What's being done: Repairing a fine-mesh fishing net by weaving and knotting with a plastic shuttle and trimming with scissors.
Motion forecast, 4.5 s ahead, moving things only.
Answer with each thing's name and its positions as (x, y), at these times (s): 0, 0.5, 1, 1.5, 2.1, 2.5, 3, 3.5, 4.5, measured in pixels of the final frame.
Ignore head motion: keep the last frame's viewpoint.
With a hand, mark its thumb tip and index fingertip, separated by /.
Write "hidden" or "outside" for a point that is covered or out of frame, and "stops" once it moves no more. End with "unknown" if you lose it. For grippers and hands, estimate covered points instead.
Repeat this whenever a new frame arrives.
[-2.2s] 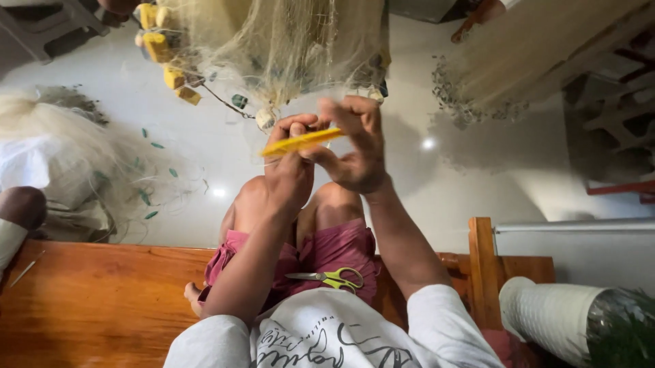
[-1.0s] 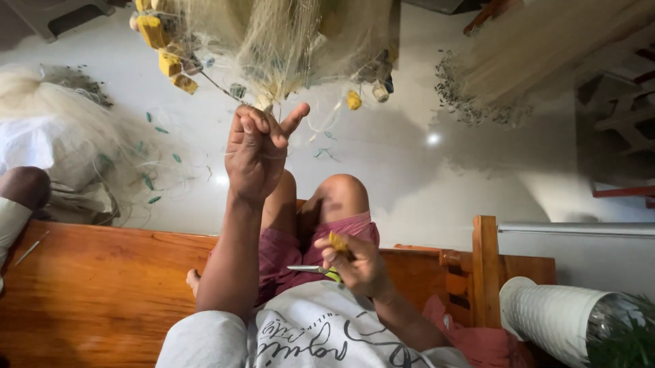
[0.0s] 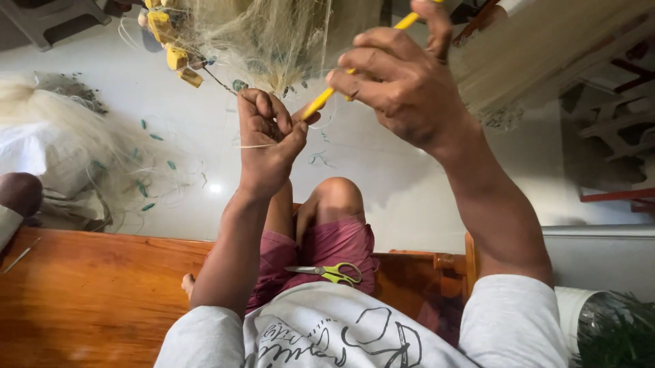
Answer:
yellow plastic netting shuttle: (363, 63) (337, 214) (420, 198) (398, 195) (440, 185) (454, 193) (476, 217) (472, 209) (380, 113)
fine-mesh fishing net with yellow floats: (281, 41) (291, 51) (294, 53) (281, 44) (269, 35) (273, 40) (289, 52) (293, 48) (287, 37)
left hand: (304, 122)/(270, 116) (314, 126)/(322, 119) (299, 143)/(301, 144) (273, 131)/(277, 127) (270, 116)/(274, 114) (266, 116)/(270, 113) (274, 131)/(274, 131) (260, 134)/(266, 136) (265, 102)/(267, 117)
right hand: (345, 69)/(328, 78) (335, 221)/(319, 208) (405, 201)/(407, 192) (391, 205)/(389, 186) (410, 190)/(399, 184) (424, 198)/(411, 192) (439, 215)/(424, 210) (443, 205)/(428, 204) (386, 110)/(371, 83)

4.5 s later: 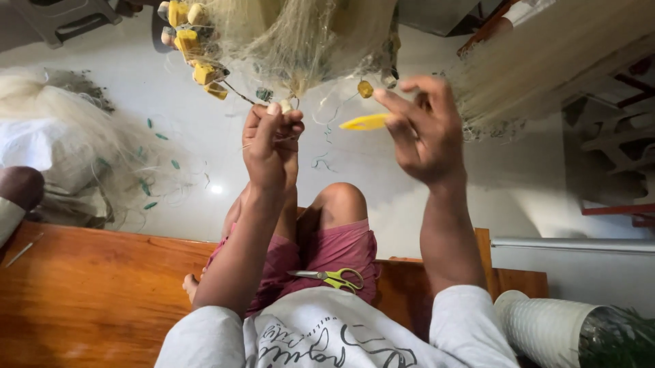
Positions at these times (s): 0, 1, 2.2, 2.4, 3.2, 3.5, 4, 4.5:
yellow plastic netting shuttle: (387, 121) (550, 213) (361, 142) (368, 129) (351, 149) (349, 154) (354, 150) (359, 127)
fine-mesh fishing net with yellow floats: (297, 44) (301, 58) (294, 53) (298, 51) (310, 72) (307, 78) (304, 78) (288, 69)
left hand: (273, 107)/(274, 121) (300, 127)/(296, 130) (298, 147)/(310, 148) (288, 144)/(300, 149) (288, 147)/(274, 160) (282, 150)/(268, 164) (293, 159)/(279, 173) (283, 145)/(270, 160)
right hand: (393, 118)/(379, 91) (548, 199)/(520, 171) (344, 156)/(342, 130) (332, 137)/(334, 134) (320, 158)/(321, 159) (319, 163)/(320, 163) (318, 163)/(321, 161) (356, 139)/(348, 123)

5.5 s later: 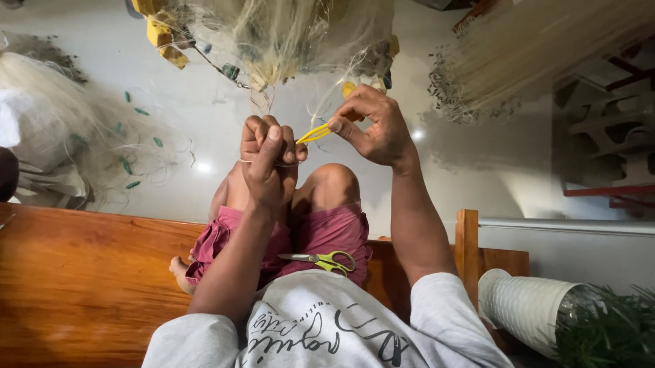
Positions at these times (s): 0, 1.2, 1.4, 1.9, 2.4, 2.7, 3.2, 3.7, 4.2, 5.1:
yellow plastic netting shuttle: (330, 128) (604, 178) (581, 244) (362, 136) (415, 71) (456, 85) (466, 119) (379, 164) (330, 94) (350, 133)
fine-mesh fishing net with yellow floats: (281, 39) (285, 42) (281, 39) (280, 36) (283, 40) (283, 47) (278, 47) (280, 44) (270, 36) (274, 51)
left hand: (275, 128)/(263, 144) (280, 124)/(284, 131) (296, 129)/(281, 126) (279, 97)/(276, 118) (279, 127)/(272, 123) (282, 134)/(269, 130) (284, 134)/(267, 129) (272, 100)/(274, 119) (272, 104)/(281, 121) (263, 119)/(268, 130)
right hand: (328, 120)/(334, 126) outside/(631, 225) outside/(642, 254) (368, 141)/(362, 120) (412, 73)/(415, 65) (452, 84)/(456, 81) (469, 121)/(474, 121) (387, 164)/(393, 144) (329, 98)/(331, 91) (346, 146)/(363, 145)

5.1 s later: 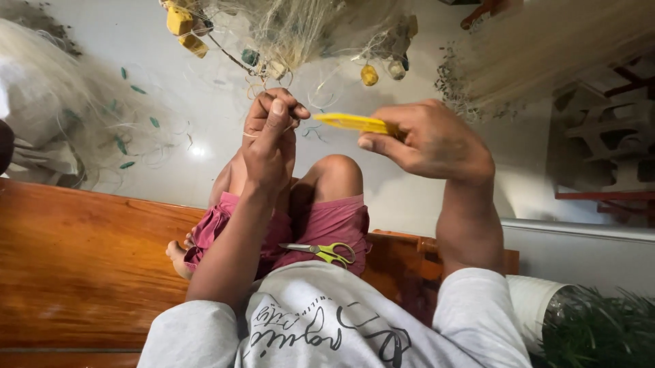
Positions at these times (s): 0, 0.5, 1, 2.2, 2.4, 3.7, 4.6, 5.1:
yellow plastic netting shuttle: (368, 125) (436, 19) (378, 40) (373, 129) (363, 124) (465, 206) (369, 88) (368, 93)
fine-mesh fishing net with yellow floats: (295, 33) (305, 38) (312, 26) (307, 4) (307, 9) (318, 14) (316, 6) (319, 3)
left hand: (278, 104)/(282, 117) (288, 118)/(293, 125) (293, 104)/(300, 110) (308, 125)/(293, 125) (315, 138)/(297, 135) (329, 139)/(303, 138) (296, 117)/(293, 101) (279, 113)/(292, 126)
right hand: (364, 137)/(381, 138) (401, 11)/(389, 37) (374, 1)/(399, 15) (381, 131)/(375, 129) (371, 121)/(369, 114) (425, 209)/(407, 201) (386, 91)/(377, 74) (370, 121)/(379, 70)

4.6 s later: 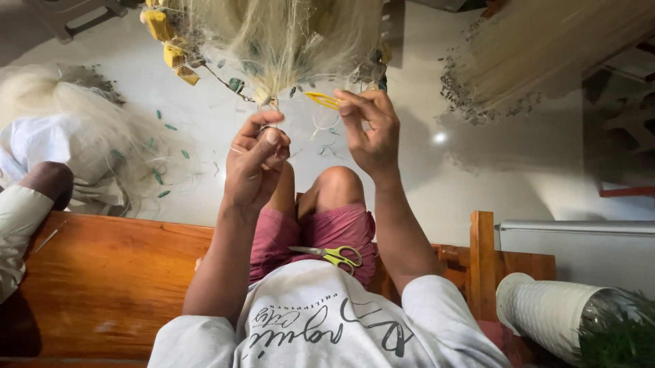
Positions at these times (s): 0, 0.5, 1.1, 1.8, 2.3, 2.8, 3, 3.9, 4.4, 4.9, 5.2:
yellow plastic netting shuttle: (334, 103) (324, 108) (527, 135) (323, 127) (329, 119) (350, 162) (340, 192) (331, 230) (327, 242) (318, 90) (306, 93)
fine-mesh fishing net with yellow floats: (281, 43) (280, 41) (265, 53) (254, 48) (253, 43) (254, 40) (255, 44) (259, 58) (260, 51) (252, 29) (256, 15)
left hand: (276, 134)/(273, 121) (259, 132)/(272, 142) (232, 121)/(216, 127) (303, 149)/(242, 139) (269, 125)/(263, 133) (245, 121)/(233, 129) (249, 128)/(236, 137) (277, 153)/(240, 153) (292, 156)/(253, 158) (253, 111)/(228, 126) (274, 101)/(247, 115)
right hand: (348, 104)/(340, 91) (326, 131)/(333, 88) (513, 145)/(508, 127) (330, 132)/(322, 119) (314, 138)/(310, 112) (336, 166)/(332, 158) (322, 192)/(315, 186) (311, 224)/(301, 224) (327, 261)/(302, 226) (325, 79)/(326, 75) (312, 92)/(312, 71)

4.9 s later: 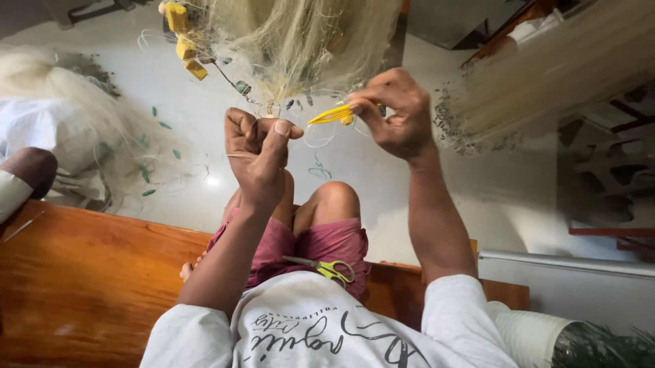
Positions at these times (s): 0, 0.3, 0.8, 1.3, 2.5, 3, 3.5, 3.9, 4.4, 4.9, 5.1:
yellow plastic netting shuttle: (343, 111) (333, 113) (448, 139) (431, 128) (398, 204) (379, 211) (414, 205) (387, 182) (368, 171) (337, 206) (331, 205)
fine-mesh fishing net with yellow floats: (292, 49) (298, 37) (302, 42) (300, 59) (302, 73) (311, 72) (313, 75) (311, 80) (306, 85) (296, 83) (288, 81)
left hand: (281, 124)/(253, 135) (302, 117)/(274, 127) (347, 132)/(313, 124) (346, 148)/(320, 149) (320, 145)/(305, 148) (315, 149)/(314, 150) (295, 149)/(310, 139) (263, 184)/(282, 184) (154, 191)/(175, 178) (37, 131)/(74, 121) (37, 125)/(72, 121)
right hand: (352, 103)/(352, 98) (341, 113)/(341, 94) (450, 150)/(435, 125) (444, 130)/(423, 127) (382, 210)/(379, 195) (355, 204)/(349, 201) (396, 197)/(387, 192) (374, 182)/(355, 179) (351, 161)/(339, 156) (324, 194)/(306, 194) (315, 193)/(298, 194)

